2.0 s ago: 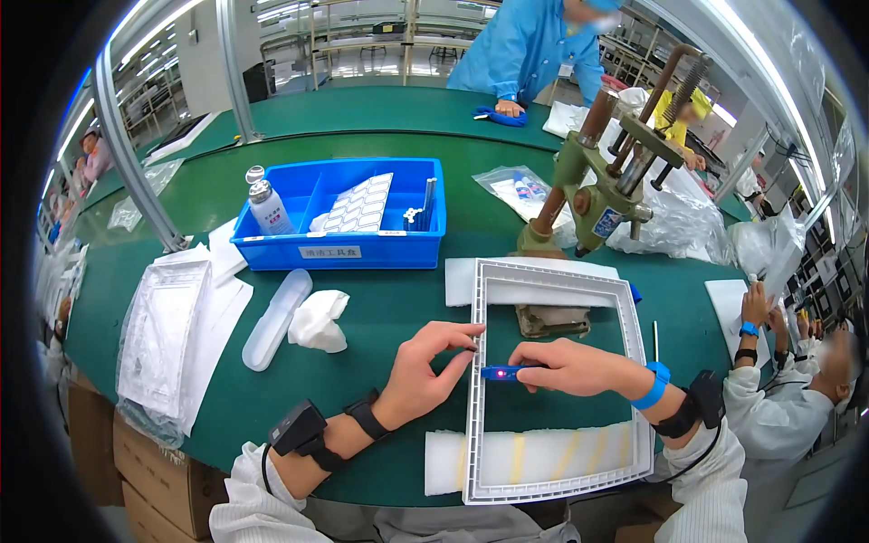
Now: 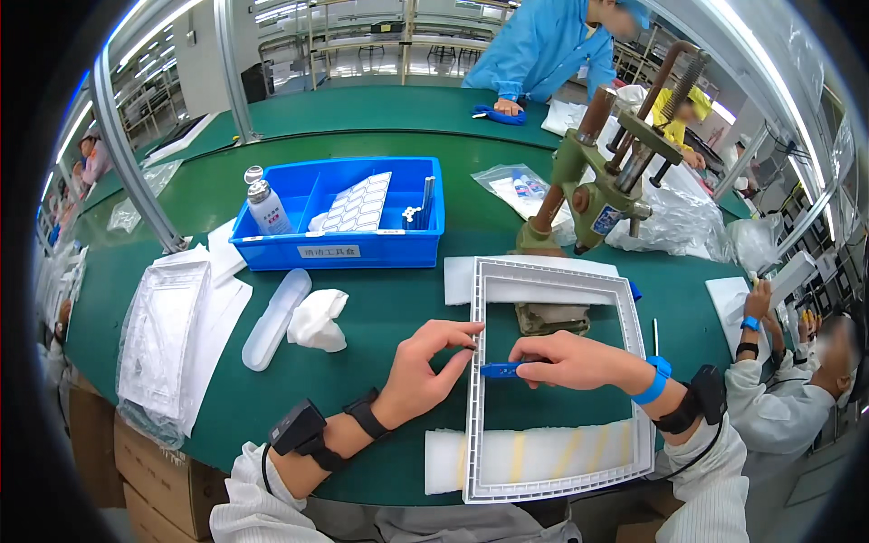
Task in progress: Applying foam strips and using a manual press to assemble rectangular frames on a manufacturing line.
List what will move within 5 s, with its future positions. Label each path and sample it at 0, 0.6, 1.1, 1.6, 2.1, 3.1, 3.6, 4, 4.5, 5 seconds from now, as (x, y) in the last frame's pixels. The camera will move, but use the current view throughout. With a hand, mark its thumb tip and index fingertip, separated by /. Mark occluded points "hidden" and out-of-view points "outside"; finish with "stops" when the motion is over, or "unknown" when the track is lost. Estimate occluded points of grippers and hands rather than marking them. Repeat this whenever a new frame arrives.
blue tester pen: (513, 369) (587, 444) (575, 464) (586, 385) (597, 395) (588, 382) (573, 391) (567, 397) (575, 390) (575, 390)
white rectangular plastic frame: (557, 380) (557, 380) (557, 380) (557, 380) (557, 380) (557, 380) (557, 380) (557, 380) (557, 380) (574, 376)
left hand: (465, 354)/(470, 345) (453, 352)/(461, 345) (448, 353)/(456, 347) (448, 353)/(457, 346) (436, 355)/(445, 349) (432, 353)/(439, 349) (430, 343)/(437, 337) (436, 347)/(438, 341) (435, 346)/(440, 333) (429, 344)/(432, 343)
right hand: (520, 373)/(517, 372) (599, 442)/(588, 434) (592, 451)/(578, 448) (587, 385)/(570, 387) (614, 383)/(601, 390) (605, 373)/(594, 377) (584, 375)/(569, 378) (572, 377)/(570, 358) outside (569, 522)/(572, 509)

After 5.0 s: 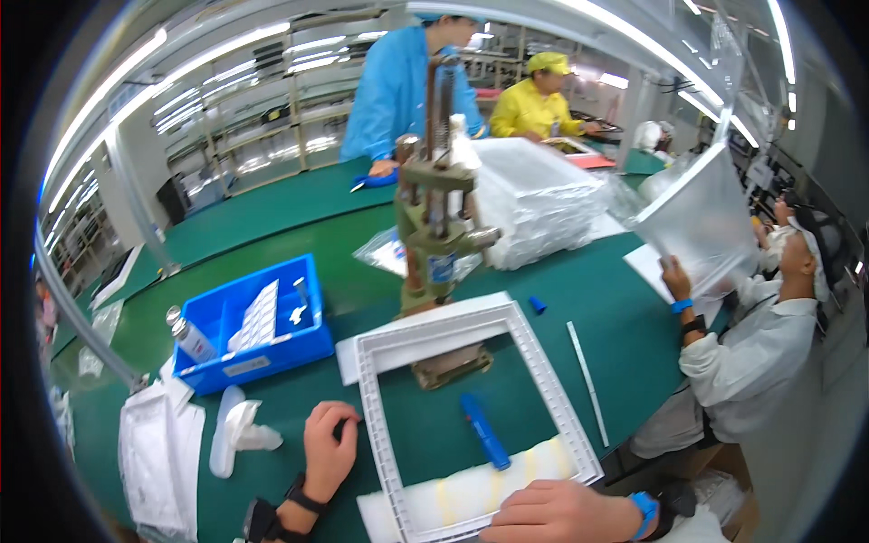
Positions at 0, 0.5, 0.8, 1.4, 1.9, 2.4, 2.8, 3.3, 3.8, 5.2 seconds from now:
white rectangular plastic frame: (468, 418) (482, 393) (519, 400) (628, 347) (634, 319) (639, 321) (623, 314) stops
crumpled white cloth: (250, 429) (250, 429) (250, 429) (250, 429) (250, 429) (250, 429) (250, 429) (266, 415) (252, 418) (628, 296)
left hand: (347, 422)/(349, 421) (343, 418)/(346, 415) (344, 419)/(347, 417) (348, 420)/(351, 416) (347, 420)/(351, 416) (352, 421)/(352, 421) (350, 430)/(350, 421) (265, 420)/(262, 406) (243, 412)/(234, 386) (352, 430)/(359, 421)
right hand: outside/(496, 542) (490, 535)/(479, 524) (564, 517)/(549, 512) (660, 418)/(656, 407) (654, 378)/(653, 368) (657, 379)/(656, 372) (654, 379)/(648, 371) unknown

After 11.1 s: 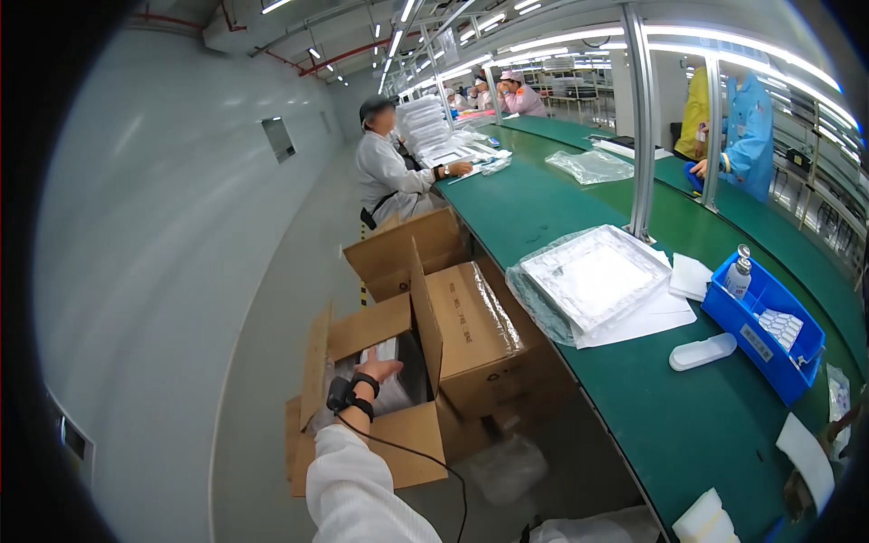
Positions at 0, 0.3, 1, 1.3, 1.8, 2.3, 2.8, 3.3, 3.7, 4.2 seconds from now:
stack of bagged white frames: (383, 380) (379, 376) (332, 351) (333, 379) (341, 445) (377, 409) (596, 302) (617, 283) (633, 307) (696, 408)
left hand: (399, 366)/(368, 344) (385, 363)/(359, 344) (305, 333)/(296, 280) (283, 367)/(280, 310) (276, 453)/(278, 397) (207, 465)/(226, 328) (496, 255)/(506, 265) (534, 249)/(548, 260) (523, 286)/(541, 278) (609, 373)/(627, 370)

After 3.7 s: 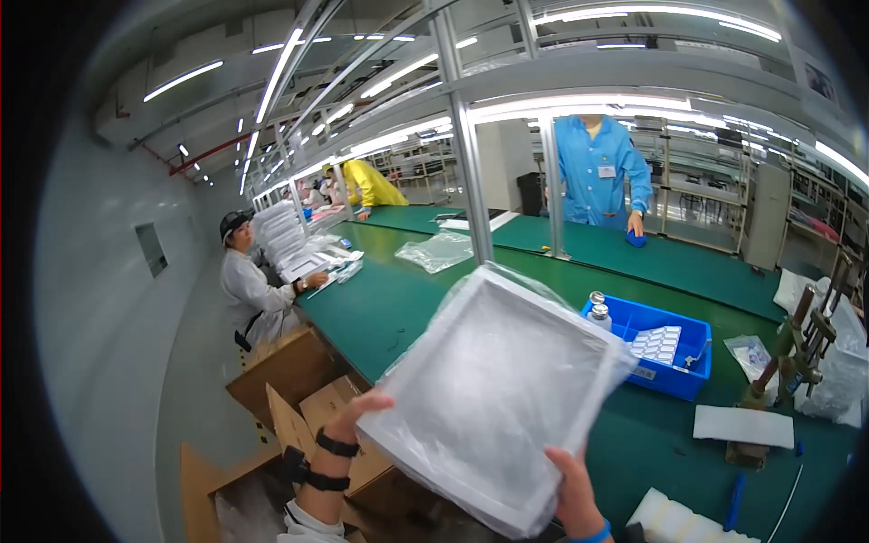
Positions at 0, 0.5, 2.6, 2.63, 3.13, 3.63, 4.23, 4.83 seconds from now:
stack of bagged white frames: (496, 396) (596, 452) (477, 380) (475, 380) (490, 374) (475, 391) stops
white rectangular plastic frame: hidden hidden hidden hidden (493, 365) (474, 360) (645, 492) outside
clear plastic bag: hidden hidden hidden hidden (493, 365) (474, 363) (645, 492) outside
left hand: (394, 400)/(411, 384) (499, 450)/(518, 440) (391, 373)/(383, 361) (390, 373)/(382, 361) (400, 361)/(399, 343) (381, 351)/(380, 332) (501, 534)/(525, 491) outside
right hand: (553, 457)/(571, 422) (645, 523)/(634, 516) (489, 420)/(527, 398) (489, 421)/(527, 397) (507, 423)/(541, 403) (503, 415)/(534, 386) outside/(697, 524) unknown

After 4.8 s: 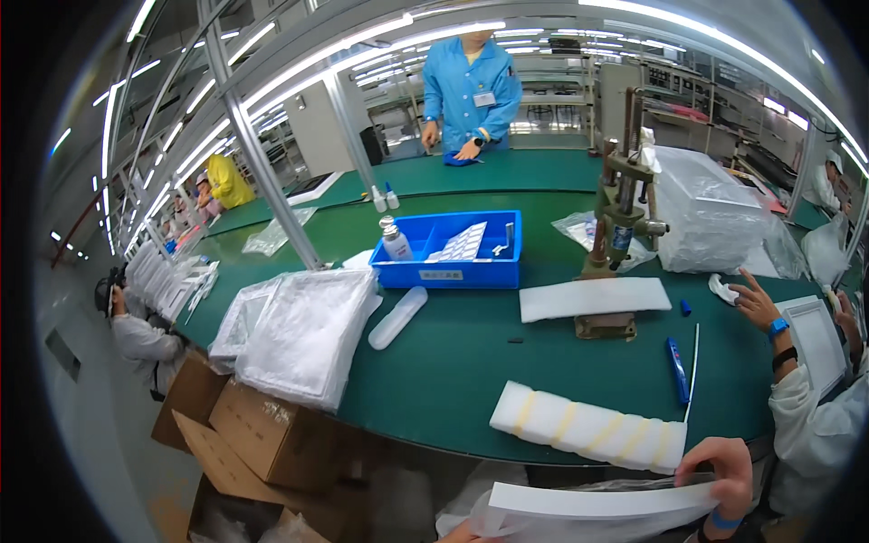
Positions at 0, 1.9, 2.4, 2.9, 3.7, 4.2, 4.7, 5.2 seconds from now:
white rectangular plastic frame: (597, 508) hidden hidden hidden (693, 294) (612, 355) (606, 362) (609, 365)
clear plastic bag: (591, 523) (388, 460) outside (301, 529) hidden hidden hidden hidden
left hand: (494, 541)/(501, 528) (315, 491)/(321, 482) outside (262, 507)/(251, 502) (489, 412)/(490, 364) (485, 297)/(522, 306) (520, 330)/(519, 304) (588, 321)/(592, 279)

